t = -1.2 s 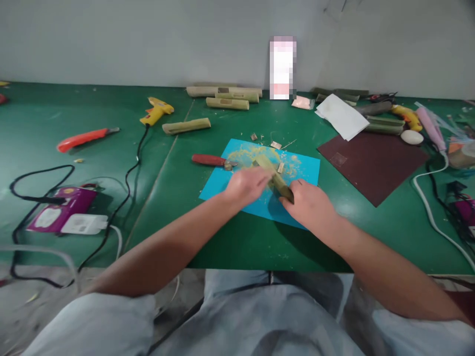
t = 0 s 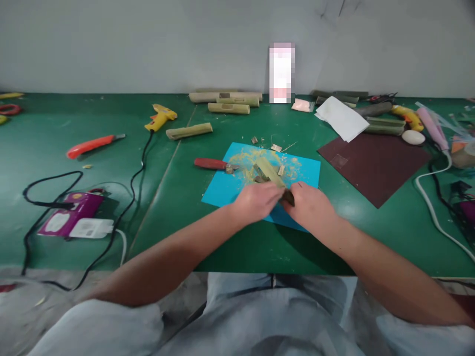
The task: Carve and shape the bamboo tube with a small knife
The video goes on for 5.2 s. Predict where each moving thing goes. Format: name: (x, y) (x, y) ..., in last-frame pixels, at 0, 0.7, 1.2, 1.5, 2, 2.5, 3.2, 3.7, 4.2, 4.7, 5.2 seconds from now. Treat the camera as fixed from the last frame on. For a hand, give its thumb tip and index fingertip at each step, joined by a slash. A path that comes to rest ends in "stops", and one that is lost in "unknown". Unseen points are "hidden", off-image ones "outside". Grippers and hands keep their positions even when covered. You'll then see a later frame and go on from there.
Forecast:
small thin knife blade: hidden (267, 170) (266, 169) (267, 169) (269, 169) (266, 167) (278, 184) (279, 188) (278, 177) (277, 176) (272, 174)

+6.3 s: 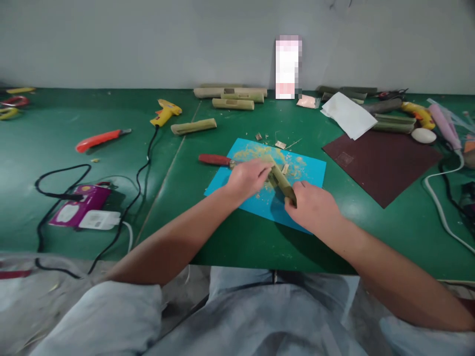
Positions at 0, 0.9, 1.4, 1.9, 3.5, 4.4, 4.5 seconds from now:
small thin knife blade: (268, 168) (265, 164) (264, 162) (263, 160) (266, 166) (283, 190) (285, 192)
left hand: (268, 170)/(272, 168) (262, 166)/(267, 162) (271, 177)/(274, 176) (267, 171)/(269, 172) (272, 176)/(276, 176) (275, 182)/(277, 182) (276, 186)/(278, 186)

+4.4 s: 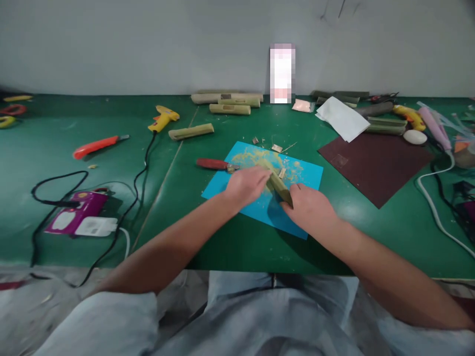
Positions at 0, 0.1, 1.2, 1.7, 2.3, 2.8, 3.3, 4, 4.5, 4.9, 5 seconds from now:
small thin knife blade: (280, 193) (282, 196) hidden (279, 194) (262, 169) (265, 177) (261, 169) (283, 194) (282, 194) (281, 195) (261, 168)
left hand: (272, 186)/(274, 186) (273, 189)/(275, 189) (272, 188)/(272, 190) (273, 187)/(277, 185) (265, 173)/(268, 172) (266, 178)/(270, 176) (267, 181)/(271, 179) (273, 188)/(277, 187) (270, 184)/(275, 182) (271, 187)/(275, 184) (264, 177)/(269, 175)

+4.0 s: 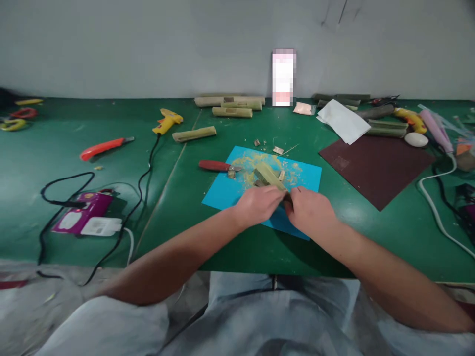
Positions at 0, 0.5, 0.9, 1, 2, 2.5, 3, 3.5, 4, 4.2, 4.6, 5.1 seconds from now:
small thin knife blade: (284, 193) (283, 193) (282, 194) (262, 166) (265, 171) hidden hidden hidden (258, 168) (271, 187) (256, 169) (263, 178)
left hand: (275, 186)/(279, 186) (271, 183)/(276, 181) (272, 186)/(277, 183) (266, 175)/(271, 174) (271, 183)/(275, 181) (270, 182)/(275, 181) unknown

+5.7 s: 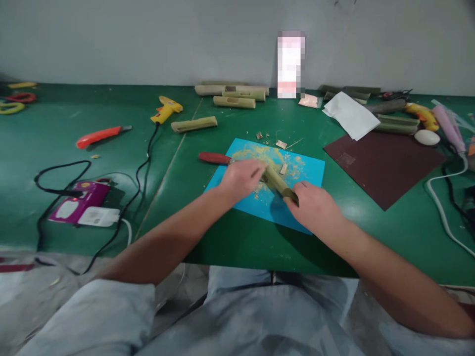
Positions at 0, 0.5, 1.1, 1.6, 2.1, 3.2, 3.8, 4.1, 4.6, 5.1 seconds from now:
green bamboo tube with slanted end: (278, 182) (277, 181) (278, 181) (277, 181) (277, 175) (278, 173) (278, 171) (277, 170) (278, 171) (274, 169)
small thin knife blade: (262, 166) (260, 164) (261, 165) (262, 167) (257, 159) hidden (261, 157) stops
left hand: (266, 173)/(269, 173) (268, 177)/(272, 175) (264, 173)/(269, 171) (261, 166)/(265, 164) (257, 160)/(262, 158) (264, 163)/(269, 163) stops
right hand: (290, 195)/(294, 198) (289, 197)/(294, 198) (290, 196)/(296, 201) (288, 196)/(295, 196) (289, 189)/(294, 190) (285, 182)/(293, 183) stops

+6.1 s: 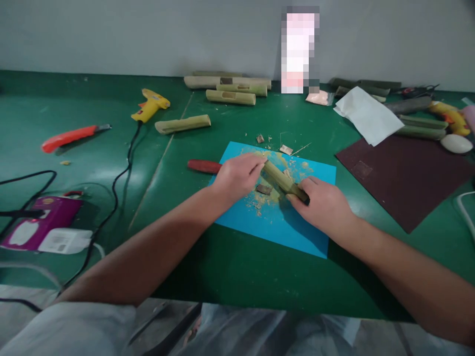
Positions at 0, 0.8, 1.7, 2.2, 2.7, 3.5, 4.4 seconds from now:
small thin knife blade: (263, 161) hidden (261, 158) (276, 174) (258, 161) (275, 179) (275, 183)

